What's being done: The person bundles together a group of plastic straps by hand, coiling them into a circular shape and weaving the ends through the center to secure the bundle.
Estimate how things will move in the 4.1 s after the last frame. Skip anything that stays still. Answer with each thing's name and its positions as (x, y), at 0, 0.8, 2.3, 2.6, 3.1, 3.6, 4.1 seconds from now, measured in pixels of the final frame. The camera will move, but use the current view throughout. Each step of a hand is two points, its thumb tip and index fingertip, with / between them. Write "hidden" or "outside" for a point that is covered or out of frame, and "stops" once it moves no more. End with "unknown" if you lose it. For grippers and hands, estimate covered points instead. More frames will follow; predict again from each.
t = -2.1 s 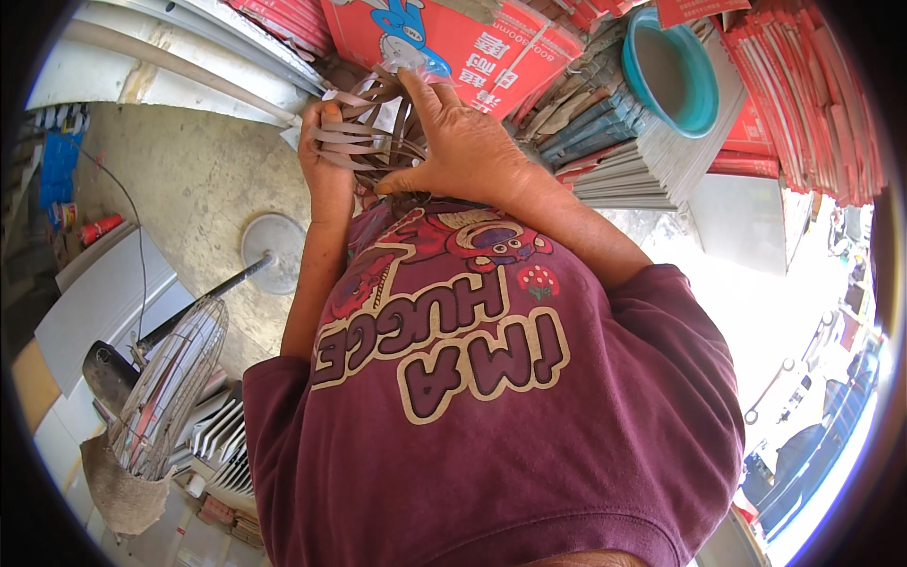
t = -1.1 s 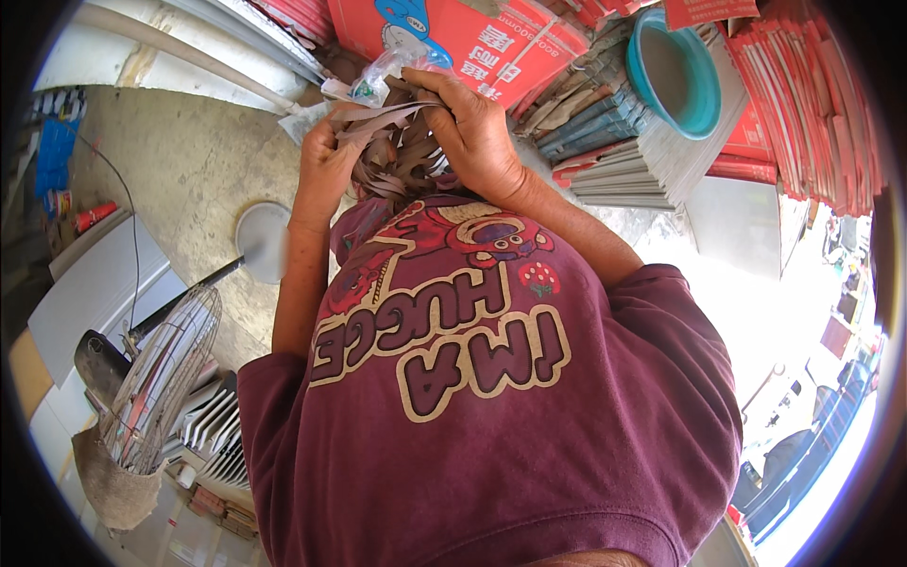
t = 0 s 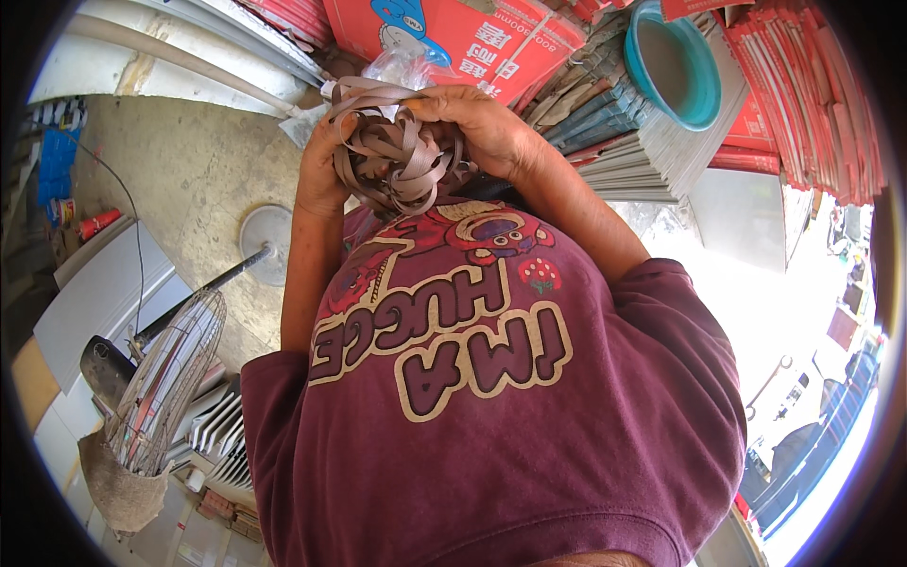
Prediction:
bundle of brown plastic straps: (398, 146) (406, 122) (413, 119) (378, 119) (388, 123) (384, 126) (385, 106)
left hand: (349, 112)/(380, 95) (414, 125)/(384, 103) (390, 160)/(401, 167) (324, 103)/(363, 70) (364, 99)/(396, 80) (369, 108)/(392, 97) (396, 82)/(396, 72)
right hand: (416, 105)/(397, 119) (419, 79)/(409, 90) (457, 58)/(449, 78) (426, 79)/(423, 95) (415, 112)/(417, 103) (410, 121)/(407, 112) (397, 128)/(404, 86)

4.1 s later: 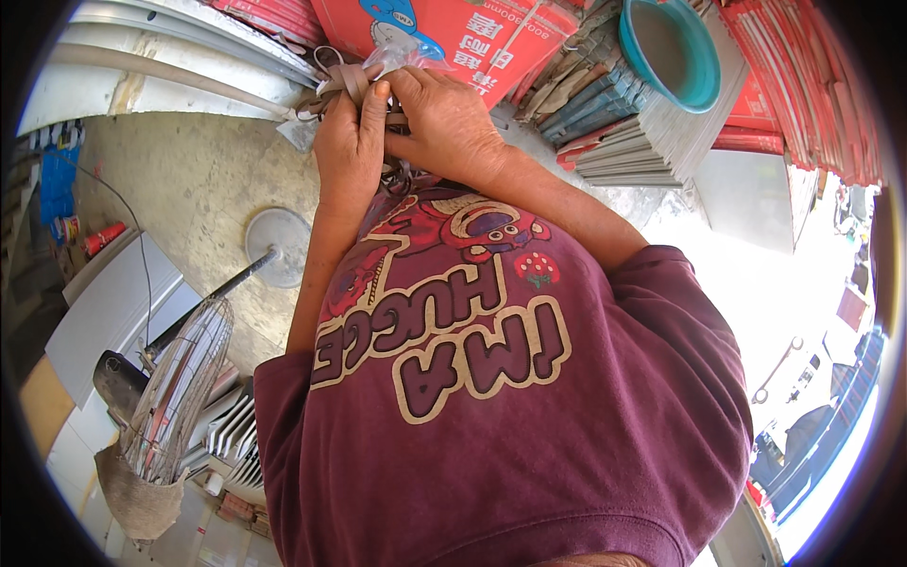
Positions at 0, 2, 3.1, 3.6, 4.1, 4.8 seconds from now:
bundle of brown plastic straps: (371, 108) (375, 133) (301, 252) (289, 281) (301, 292) (272, 332)
left hand: (379, 84)/(381, 72) (339, 126)/(289, 96) (256, 240)/(267, 221) (256, 271)/(275, 254) (276, 305)/(290, 286) (272, 372)/(278, 344)
right hand: (385, 129)/(390, 86) (404, 116)/(400, 103) (306, 228)/(294, 224) (282, 265)/(271, 264) (276, 263)/(273, 259) (227, 290)/(227, 292)

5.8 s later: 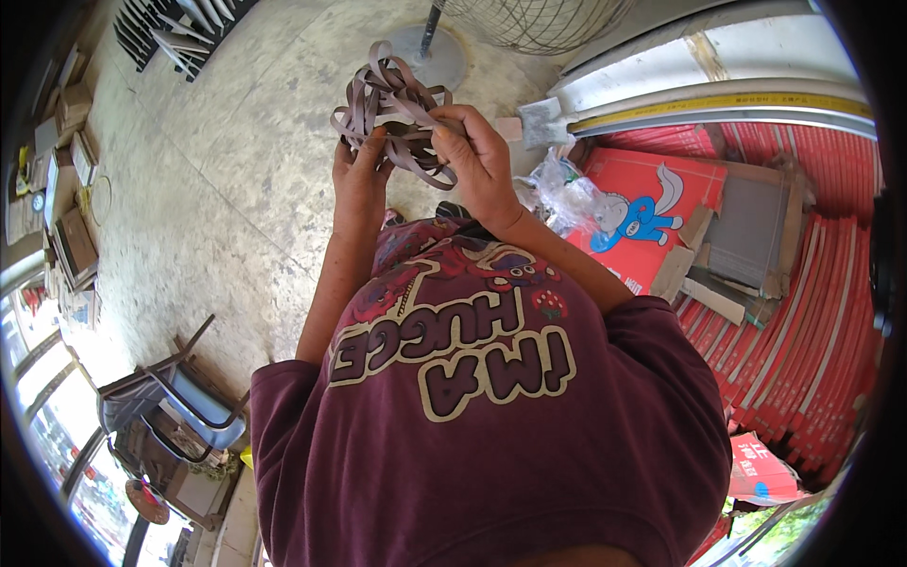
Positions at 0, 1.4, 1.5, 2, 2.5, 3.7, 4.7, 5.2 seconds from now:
bundle of brown plastic straps: (391, 113) (308, 120) (291, 123) (197, 170) (158, 207) (118, 135) (65, 181) (59, 150)
left hand: (376, 135)/(372, 124) (279, 171)/(312, 126) (266, 173)/(308, 122) (188, 196)/(196, 168) (148, 232)/(153, 202) (125, 160)/(131, 143) (65, 192)/(76, 175) (58, 170)/(63, 155)
right hand: (441, 131)/(431, 122) (356, 78)/(337, 77) (333, 86)/(316, 85) (222, 119)/(213, 129) (173, 154)/(165, 162) (124, 87)/(121, 98) (63, 157)/(63, 159) (63, 121)/(62, 131)

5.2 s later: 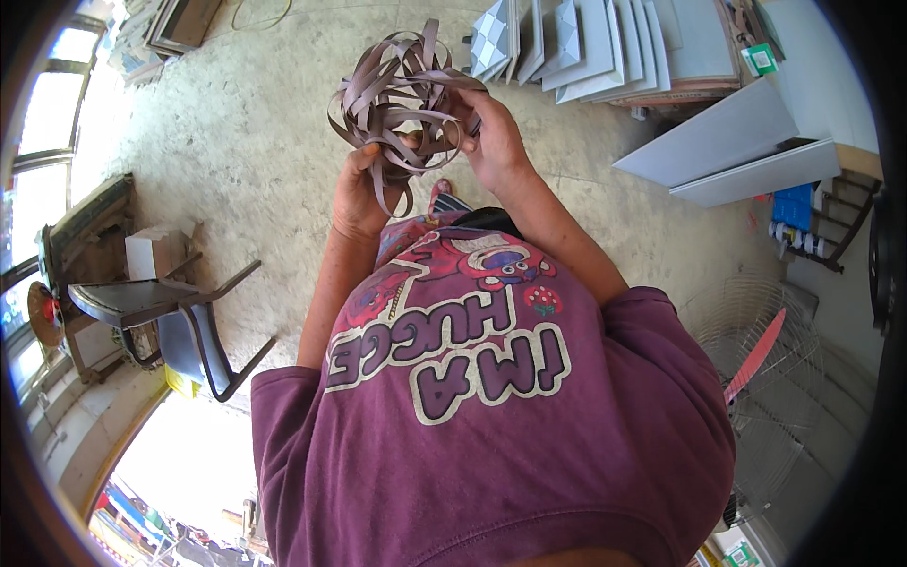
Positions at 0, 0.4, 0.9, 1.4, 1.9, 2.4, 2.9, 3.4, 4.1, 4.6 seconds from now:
bundle of brown plastic straps: (400, 105) (383, 60) outside outside outside outside outside outside outside outside
left hand: (366, 146)/(393, 124) (357, 101)/(383, 79) (321, 16)/(345, 20) outside outside outside outside outside outside outside
right hand: (467, 90)/(437, 84) (445, 38)/(419, 41) outside (270, 8)/outside outside outside outside outside outside unknown

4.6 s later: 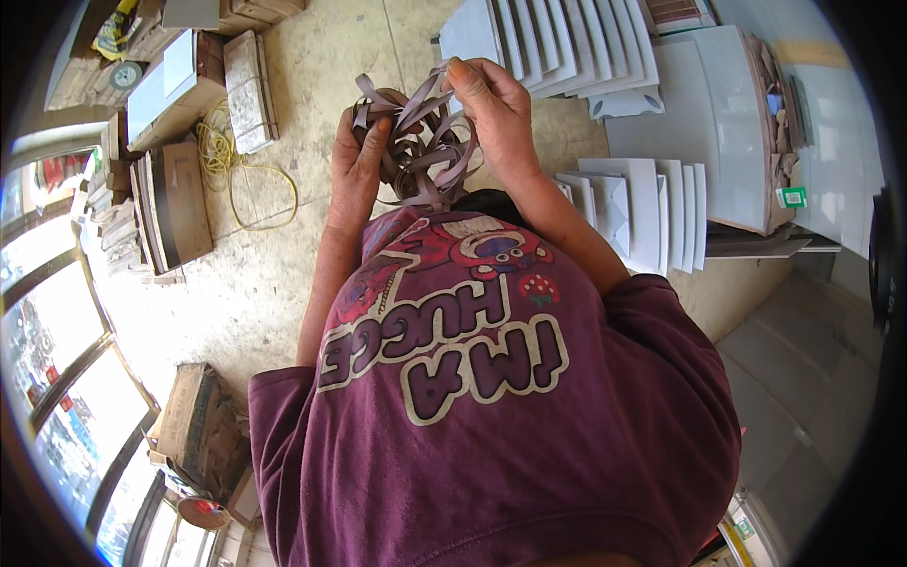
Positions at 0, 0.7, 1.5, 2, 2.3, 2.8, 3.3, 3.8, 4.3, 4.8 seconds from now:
bundle of brown plastic straps: (415, 137) (393, 45) (297, 0) outside outside outside outside outside outside outside
left hand: (383, 119)/(388, 102) (370, 50)/(372, 38) outside outside outside outside outside outside outside outside
right hand: (455, 70)/(446, 86) outside outside outside outside outside outside outside outside outside

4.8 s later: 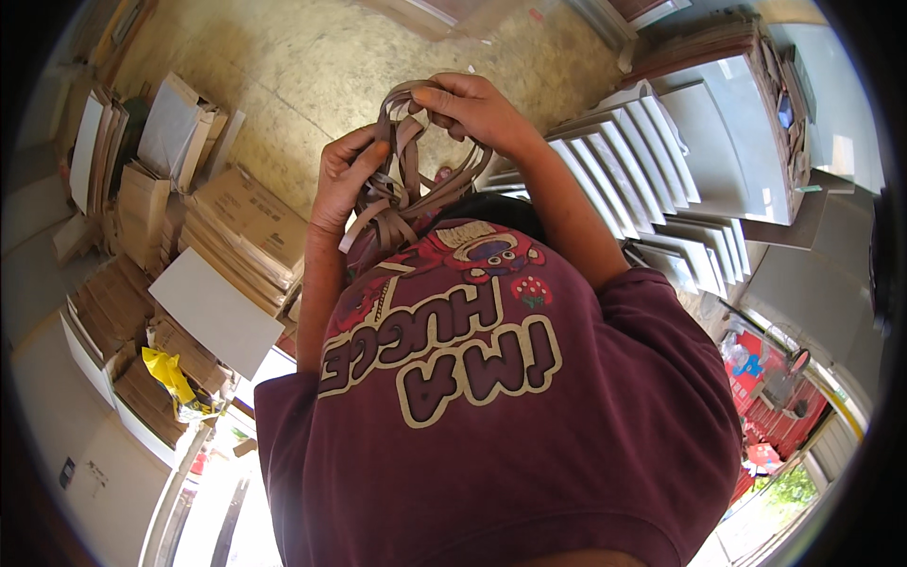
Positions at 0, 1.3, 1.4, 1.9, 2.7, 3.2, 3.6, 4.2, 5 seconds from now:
bundle of brown plastic straps: (411, 167) (304, 21) outside outside outside outside outside outside outside
left hand: (385, 144)/(395, 128) (284, 4)/outside outside outside outside outside outside outside outside
right hand: (419, 94)/(416, 109) (312, 0)/(316, 4) outside outside outside outside outside outside outside

